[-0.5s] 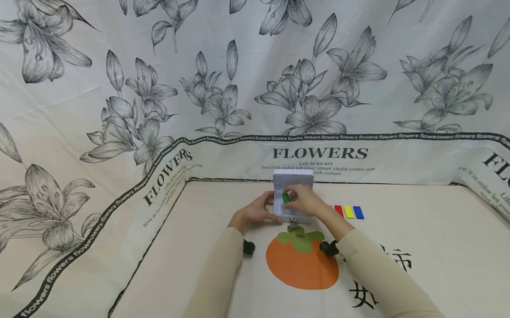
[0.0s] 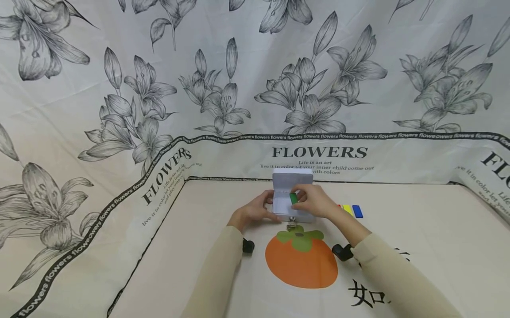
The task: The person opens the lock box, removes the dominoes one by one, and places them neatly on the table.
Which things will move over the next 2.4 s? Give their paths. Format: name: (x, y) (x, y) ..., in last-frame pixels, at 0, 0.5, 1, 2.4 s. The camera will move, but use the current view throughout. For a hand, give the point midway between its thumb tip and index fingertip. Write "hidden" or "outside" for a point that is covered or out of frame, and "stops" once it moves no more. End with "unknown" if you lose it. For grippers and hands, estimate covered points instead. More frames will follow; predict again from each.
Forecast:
green domino: (294, 199) (307, 202) (323, 203) (369, 208)
right hand: (299, 200) (311, 203) (327, 205) (372, 210)

